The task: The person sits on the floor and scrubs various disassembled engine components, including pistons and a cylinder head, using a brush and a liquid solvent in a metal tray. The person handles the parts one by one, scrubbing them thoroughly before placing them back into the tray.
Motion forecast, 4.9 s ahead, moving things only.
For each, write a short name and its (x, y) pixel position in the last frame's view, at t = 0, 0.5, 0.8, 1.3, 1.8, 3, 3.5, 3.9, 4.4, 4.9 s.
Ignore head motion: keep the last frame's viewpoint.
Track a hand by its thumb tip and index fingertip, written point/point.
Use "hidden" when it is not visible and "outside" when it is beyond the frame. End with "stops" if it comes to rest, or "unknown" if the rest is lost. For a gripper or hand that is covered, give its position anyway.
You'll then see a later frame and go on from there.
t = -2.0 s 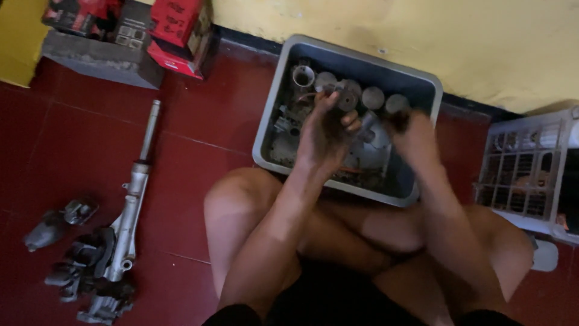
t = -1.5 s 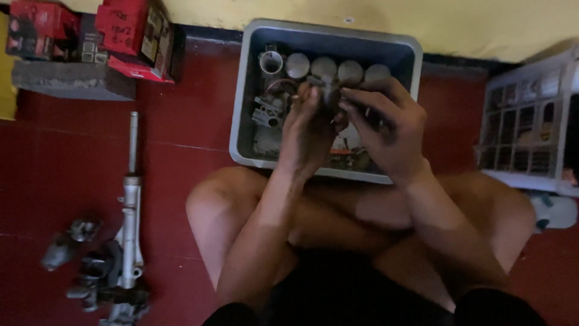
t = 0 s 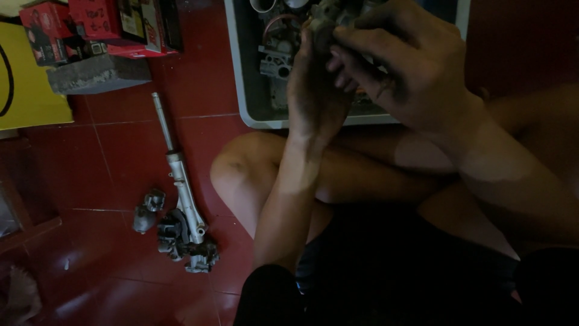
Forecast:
small carburetor with orange cap: (326, 23) (321, 32) (326, 34) (324, 32) (328, 33) (328, 32) (332, 32) (301, 44) (278, 64) (290, 102)
orange-handled paintbrush: (361, 91) (361, 91) (361, 91) (361, 91) (361, 91) (361, 91) (361, 91) (361, 91) (348, 85) (335, 62)
small red-handled screwdriver: (373, 65) (374, 58) (375, 53) (386, 49) hidden hidden hidden hidden hidden hidden
left hand: (304, 39)/(331, 50) (316, 43)/(322, 42) (318, 43)/(339, 40) (316, 42)/(327, 47) (324, 48)/(318, 23) (320, 46)/(317, 22) (322, 46)/(321, 32) (305, 45)/(293, 23) (277, 58)/(268, 66) (253, 115)/(290, 70)
right hand: (335, 50)/(340, 34) (332, 57)/(343, 45) (332, 58)/(346, 45) (328, 47)/(351, 30) (353, 24)/(358, 30) (345, 35)/(353, 26) (348, 32)/(355, 38) (374, 69)/(374, 56) (360, 92)/(374, 76) (367, 88)/(376, 68)

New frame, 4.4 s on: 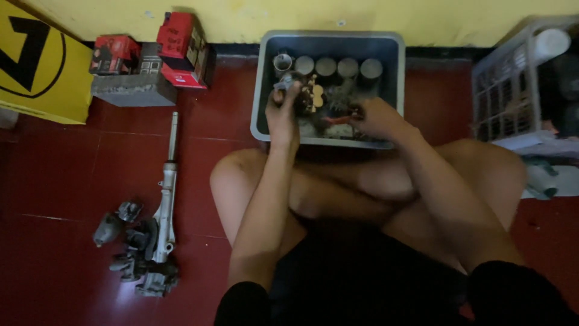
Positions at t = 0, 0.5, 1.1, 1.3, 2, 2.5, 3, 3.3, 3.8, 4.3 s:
small carburetor with orange cap: (295, 91) (304, 105) (305, 98) (311, 85) (322, 79) (322, 81) (318, 83) (315, 90) (298, 89) (298, 67)
orange-handled paintbrush: (337, 120) (338, 81) (316, 106) (320, 98) (332, 90) (332, 94) (330, 100) (329, 107) (319, 107) (314, 89)
small red-handled screwdriver: hidden hidden (371, 96) (361, 91) (363, 84) (365, 91) (367, 95) (361, 97) (354, 99) (353, 80)
left hand: (297, 85)/(287, 93) (284, 96)/(304, 92) (307, 91)/(318, 99) (316, 78)/(321, 92) (329, 74)/(328, 82) (330, 76)/(328, 83) (331, 83)/(331, 93) (325, 85)/(320, 93) (314, 79)/(305, 86) (309, 58)/(305, 69)
right hand: (346, 120)/(354, 115) (355, 93)/(361, 82) (368, 97)/(363, 81) (361, 95)/(353, 83) (368, 87)/(362, 78) (367, 97)/(365, 81) (366, 102)/(362, 80) (362, 101)/(362, 94) (354, 108)/(358, 95) (352, 95)/(359, 70)

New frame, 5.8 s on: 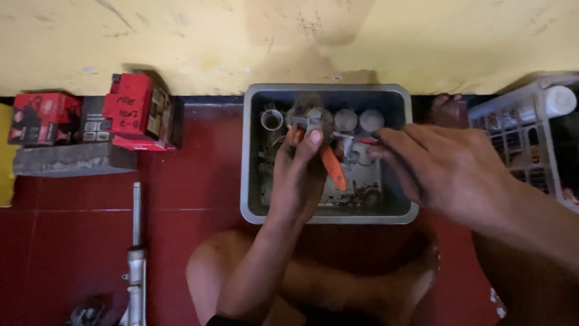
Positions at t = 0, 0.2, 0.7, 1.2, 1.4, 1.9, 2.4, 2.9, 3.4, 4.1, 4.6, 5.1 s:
small carburetor with orange cap: (314, 129) (318, 135) (321, 138) (318, 137) (319, 137) (317, 137) (319, 138) (318, 138) (318, 142) (313, 142) (354, 186) (335, 154)
orange-handled paintbrush: (327, 156) (332, 162) (334, 165) (333, 166) (333, 166) (331, 165) (332, 166) (329, 166) (329, 165) (326, 160) (387, 124) (403, 135)
small red-handled screwdriver: (369, 141) (377, 150) (374, 155) (377, 156) (378, 154) (377, 153) (376, 154) (368, 154) (374, 154) (392, 132) hidden hidden
left hand: (317, 133)/(322, 129) (322, 140)/(327, 127) (325, 144)/(330, 137) (319, 148)/(324, 137) (319, 145)/(325, 133) (317, 144)/(326, 130) (316, 146)/(325, 132) (320, 145)/(330, 138) (327, 147)/(325, 142) (330, 148)/(321, 134) (369, 206)/(369, 176) (351, 167)/(342, 145)
right hand: (384, 155)/(376, 135) (391, 169)/(380, 134) (388, 162)/(380, 156) (388, 177)/(385, 150) (390, 169)/(386, 143) (389, 170)/(383, 144) (387, 170)/(382, 145) (382, 173)/(370, 154) (381, 172)/(369, 150) (395, 151)/(383, 136) (408, 112)/(392, 98) (395, 165)/(388, 131)

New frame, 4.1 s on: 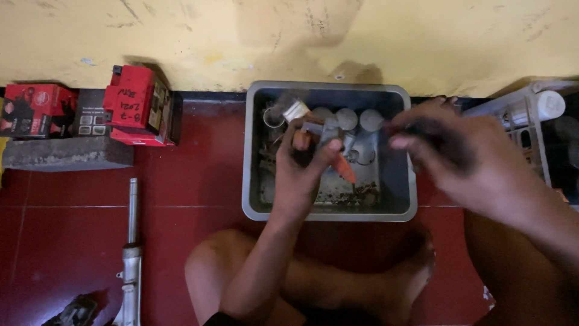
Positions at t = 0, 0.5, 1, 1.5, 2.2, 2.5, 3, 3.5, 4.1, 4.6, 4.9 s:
small carburetor with orange cap: (318, 138) (358, 182) (339, 151) (332, 152) (326, 138) (325, 139) (312, 126) (318, 128) (333, 140) (329, 144) (327, 146)
orange-handled paintbrush: (331, 156) (391, 122) (407, 132) (402, 130) (393, 163) (365, 169) (363, 142) (376, 142) (381, 128) (414, 96) (417, 90)
left hand: (336, 144)/(326, 131) (373, 202)/(374, 172) (355, 164)/(347, 142) (354, 162)/(341, 138) (333, 146)/(335, 122) (306, 129)/(335, 121) (310, 133)/(327, 118) (328, 138)/(340, 127) (340, 146)/(350, 134) (330, 146)/(337, 151) (337, 147)/(343, 134)
right hand: (400, 147)/(387, 133) (412, 110)/(396, 97) (399, 162)/(393, 128) (395, 155)/(393, 135) (400, 193)/(378, 159) (381, 196)/(361, 158) (376, 166)/(366, 141) (388, 168)/(372, 139) (400, 154)/(374, 116) (423, 115)/(421, 77) (424, 122)/(409, 76)

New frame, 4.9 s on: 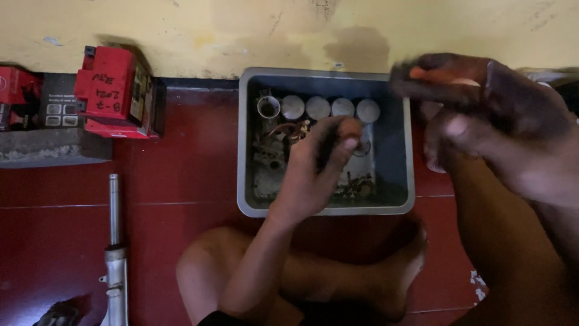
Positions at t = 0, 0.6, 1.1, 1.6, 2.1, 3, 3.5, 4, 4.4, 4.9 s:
small carburetor with orange cap: (337, 143) (350, 166) (346, 160) (322, 145) (339, 140) (323, 138) (322, 138) (321, 140) hidden hidden
orange-handled paintbrush: (439, 83) (423, 112) (412, 178) (375, 165) (408, 114) (369, 131) (363, 133) (356, 143) (391, 136) hidden
left hand: (349, 144)/(353, 130) (363, 173)/(363, 151) (333, 155)/(350, 145) (297, 121)/(312, 123) (356, 142)/(351, 116) (344, 136)/(330, 120) (342, 133)/(331, 120) (340, 132)/(329, 119) (370, 136)/(359, 110) (332, 157)/(311, 139)
right hand: (447, 118)/(428, 68) (377, 169)/(381, 142) (364, 193)/(360, 178) (367, 184)/(361, 164) (371, 140)/(382, 132) (379, 146)/(380, 135) (375, 144)/(375, 133) (370, 150)/(366, 131) (400, 158)/(406, 141) unknown

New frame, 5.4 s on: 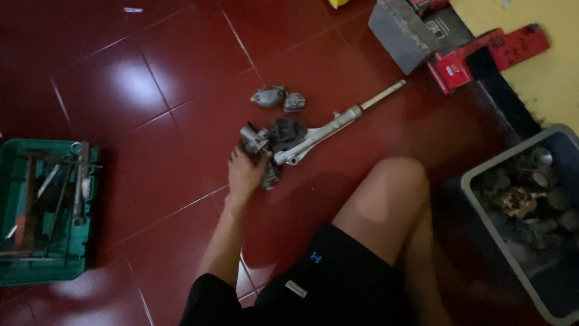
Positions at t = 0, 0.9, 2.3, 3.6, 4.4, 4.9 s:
orange-handled paintbrush: hidden (571, 128) (399, 160) (413, 130) (409, 135) (385, 152)
gray cast-metal engine component: (266, 177) (249, 192) (352, 180) (298, 168) (334, 173) (352, 203)
left hand: (273, 153)/(239, 139) (229, 172)/(261, 167) (318, 143)/(347, 135) (268, 138)/(301, 116) (350, 165)/(338, 140) (361, 205)/(331, 137)
right hand: (544, 274)/(546, 267) (532, 142)/(538, 158) (378, 181)/(372, 161) (375, 156)/(368, 138) (379, 154)/(381, 144) (374, 180)/(362, 167)

